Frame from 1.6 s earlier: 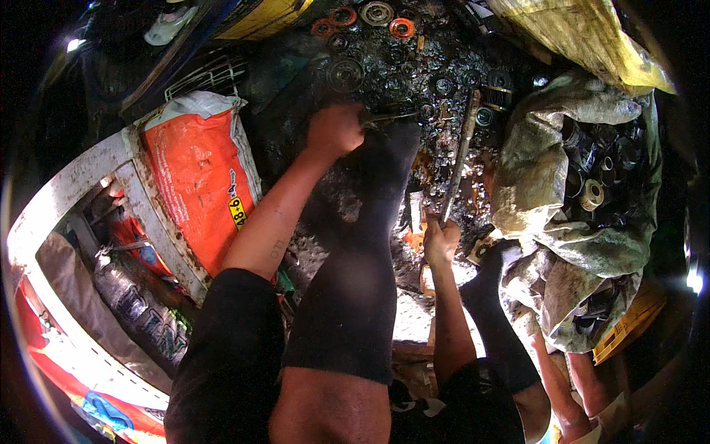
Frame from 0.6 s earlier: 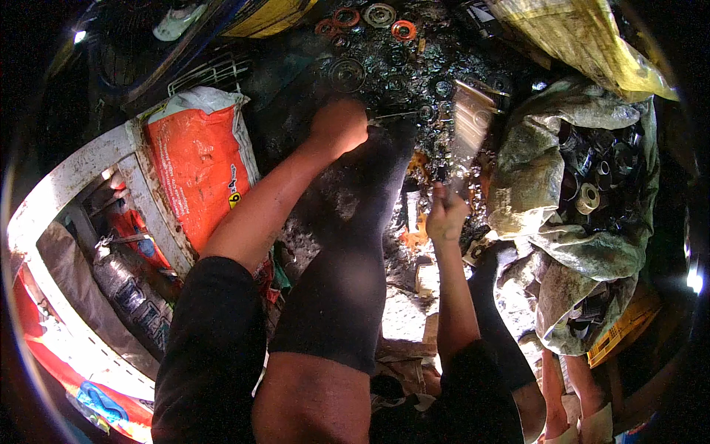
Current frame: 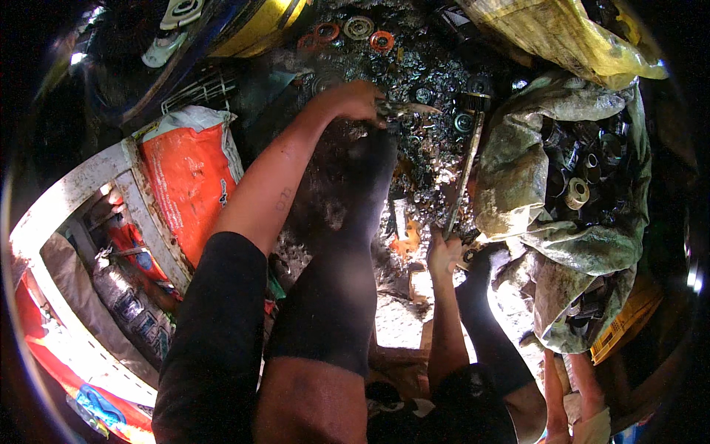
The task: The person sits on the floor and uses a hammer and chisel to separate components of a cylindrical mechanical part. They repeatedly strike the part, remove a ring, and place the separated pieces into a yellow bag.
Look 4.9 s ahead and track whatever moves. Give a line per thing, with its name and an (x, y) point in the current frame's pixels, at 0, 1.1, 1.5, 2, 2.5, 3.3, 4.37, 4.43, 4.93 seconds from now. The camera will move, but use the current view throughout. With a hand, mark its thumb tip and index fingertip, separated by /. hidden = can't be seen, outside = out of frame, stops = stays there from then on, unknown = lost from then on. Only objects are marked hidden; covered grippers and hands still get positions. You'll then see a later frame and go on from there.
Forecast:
long metal hammer bar: (467, 169) (443, 157) (439, 147) (468, 163) (449, 155) (409, 153) hidden hidden hidden
thin metal chisel: (406, 108) (377, 124) (380, 123) (383, 101) (381, 124) (380, 120) hidden hidden hidden
black cylindrical filter canister: hidden hidden hidden hidden hidden hidden (385, 109) (396, 106) (609, 232)
left hand: (383, 129)/(378, 105) (346, 132)/(350, 120) (345, 131)/(348, 124) (346, 118)/(344, 114) (345, 128)/(342, 122) (345, 125)/(345, 116) (390, 104)/(368, 105) (402, 107)/(380, 104) (499, 261)/(539, 272)
right hand: (435, 226)/(437, 245) (413, 212)/(412, 227) (419, 204)/(418, 222) (430, 218)/(427, 232) (416, 210)/(413, 225) (405, 209)/(407, 222) (493, 230)/(500, 228) (496, 234)/(503, 231) (499, 259)/(541, 247)

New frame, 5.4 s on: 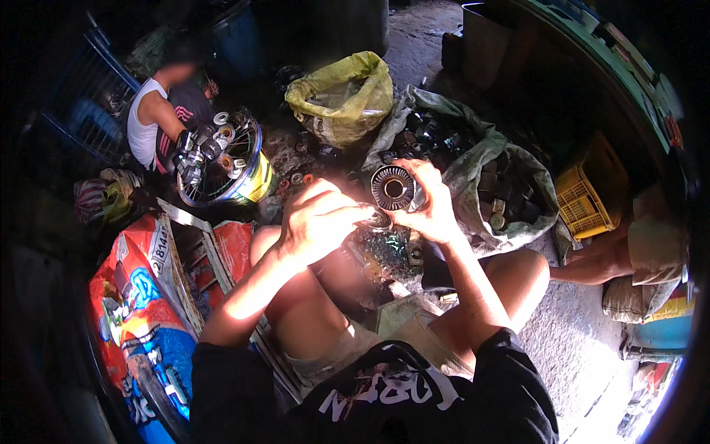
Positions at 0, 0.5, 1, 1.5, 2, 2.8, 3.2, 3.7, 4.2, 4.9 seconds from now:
black cylindrical filter canister: (394, 188) (408, 211) (415, 224) (426, 236) (426, 231) (421, 243) (419, 238) (419, 237) (420, 250) (421, 248)
round metal filter base plate: (374, 220) (384, 237) (393, 243) (362, 236) (325, 70) hidden hidden hidden hidden hidden
small filter seal ring: (394, 188) (412, 205) (413, 218) (425, 236) (424, 227) (417, 235) (415, 217) (356, 94) hidden hidden
dark pleated filter element: (394, 188) (410, 208) (413, 221) (425, 237) (425, 229) (419, 240) (417, 235) (418, 236) (419, 249) (420, 247)
left hand: (355, 222)/(366, 213) (367, 239)/(378, 229) (377, 240)/(382, 234) (359, 235)/(358, 228) (375, 167)/(377, 159) (404, 238)/(403, 233) (401, 219)/(399, 212) (368, 104)/(366, 89) (403, 259)/(409, 248) (402, 266)/(406, 251)
right hand: (388, 215)/(397, 165) (394, 241)/(402, 204) (405, 247)/(420, 213) (417, 257)/(437, 224) (416, 253)/(436, 218) (406, 264)/(420, 228) (410, 261)/(424, 224) (411, 260)/(424, 221) (406, 273)/(414, 239) (414, 271)/(420, 234)

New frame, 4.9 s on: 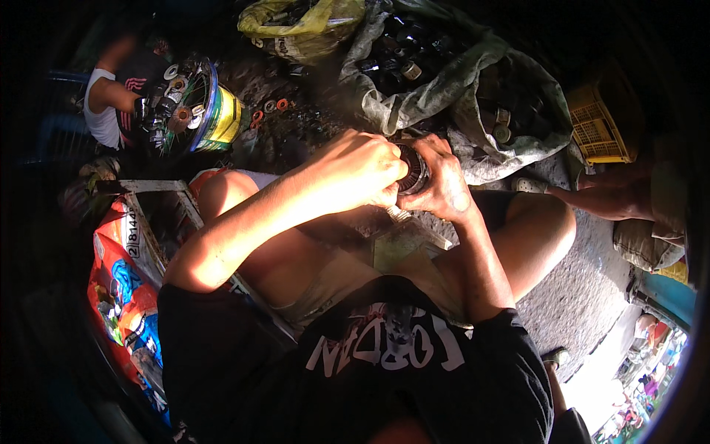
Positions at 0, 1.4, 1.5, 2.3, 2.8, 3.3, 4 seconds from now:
black cylindrical filter canister: (409, 170) (405, 152) (408, 154) (436, 147) (447, 132) hidden hidden
dark pleated filter element: (407, 170) (367, 119) (369, 119) (411, 75) hidden hidden hidden
left hand: (385, 195)/(388, 176) (343, 136)/(354, 120) (340, 130)/(351, 114) (401, 61)/(399, 66) (476, 33)/(469, 32) (315, 113)/(312, 99) (217, 101)/(211, 101)
right hand: (402, 199)/(406, 153) (404, 182)/(412, 138) (405, 179)/(416, 137) (422, 170)/(440, 121) (425, 146)/(450, 117) (426, 76)/(460, 70) (397, 168)/(400, 166)

